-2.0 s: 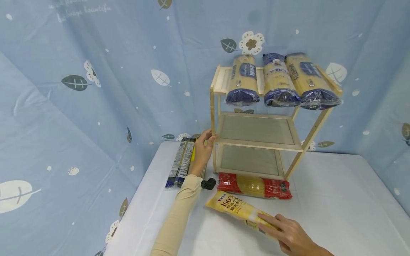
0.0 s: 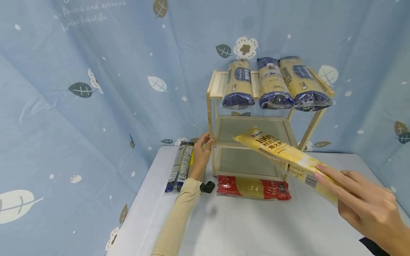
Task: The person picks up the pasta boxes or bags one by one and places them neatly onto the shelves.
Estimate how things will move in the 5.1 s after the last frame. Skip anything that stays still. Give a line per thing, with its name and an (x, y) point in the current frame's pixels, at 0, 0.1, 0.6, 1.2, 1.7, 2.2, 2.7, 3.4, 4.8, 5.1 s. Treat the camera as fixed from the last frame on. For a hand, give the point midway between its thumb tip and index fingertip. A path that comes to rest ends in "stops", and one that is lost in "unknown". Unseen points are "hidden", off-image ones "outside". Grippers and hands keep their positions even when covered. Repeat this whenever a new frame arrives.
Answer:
pale yellow 100% pasta bag: (291, 159) (290, 152) (282, 127) (282, 128) (281, 130) (280, 130) (281, 132) stops
right hand: (327, 184) (324, 171) (296, 131) (279, 139) (276, 139) (270, 143) (278, 154) (290, 178) (264, 196) (265, 200)

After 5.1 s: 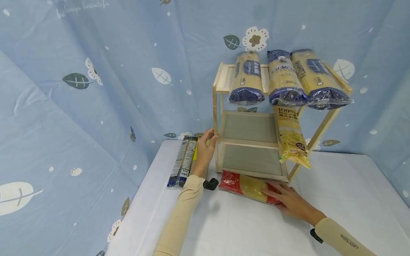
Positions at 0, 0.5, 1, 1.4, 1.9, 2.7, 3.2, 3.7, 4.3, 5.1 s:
red spaghetti bag: (254, 188) (252, 197) (250, 199) (252, 199) (258, 200) (272, 181) (276, 151) (276, 121) (264, 118) (264, 123)
right hand: (269, 200) (264, 215) (264, 217) (272, 218) (281, 219) (305, 206) (306, 170) (293, 126) (266, 133) (254, 133)

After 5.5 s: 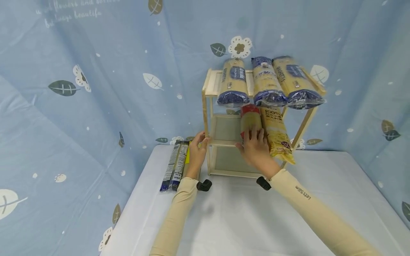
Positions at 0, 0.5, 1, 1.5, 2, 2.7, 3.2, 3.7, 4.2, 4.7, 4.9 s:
bright yellow and clear spaghetti bag: (188, 156) (188, 156) (188, 156) (188, 156) (196, 166) (196, 165) (197, 167) (199, 170) (194, 167) (193, 180) (195, 184)
left hand: (206, 135) (207, 135) (206, 137) (196, 156) (192, 178) (196, 175) (198, 176) (196, 175) (186, 176) (179, 192) (179, 198)
right hand: (241, 136) (246, 139) (264, 134) (314, 115) (306, 115) stops

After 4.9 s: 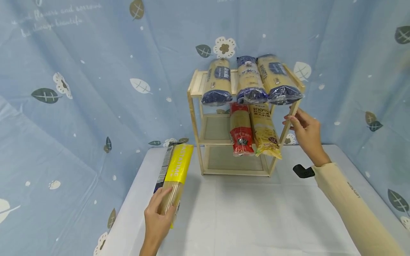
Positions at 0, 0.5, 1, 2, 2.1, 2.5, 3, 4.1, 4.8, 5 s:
bright yellow and clear spaghetti bag: (174, 181) (187, 183) (192, 176) (212, 134) (214, 129) (217, 123) (219, 125) (218, 128) stops
left hand: (170, 198) (181, 202) (188, 196) (209, 146) (211, 141) (217, 130) (222, 131) (217, 140) (200, 155) (195, 158)

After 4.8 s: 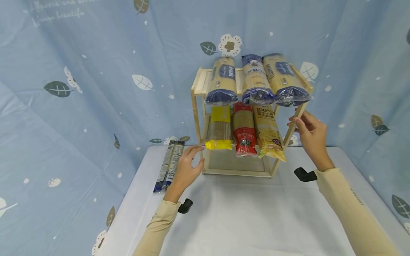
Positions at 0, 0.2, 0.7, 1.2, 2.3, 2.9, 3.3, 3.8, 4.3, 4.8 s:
dark blue spaghetti bag with white label: (168, 166) (168, 166) (170, 164) (170, 165) (170, 165) (168, 168) (166, 172) (169, 184) (175, 195) (186, 205)
left hand: (202, 155) (197, 158) (181, 163) (173, 167) (171, 172) (163, 176) (159, 183) (161, 197) (165, 211) (177, 223)

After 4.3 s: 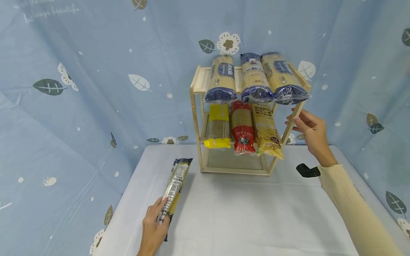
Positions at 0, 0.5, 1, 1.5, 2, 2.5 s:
dark blue spaghetti bag with white label: (174, 193) (185, 204) (204, 200) (214, 180) (216, 168) hidden
left hand: (164, 209) (176, 221) (196, 216) (207, 193) (213, 173) unknown

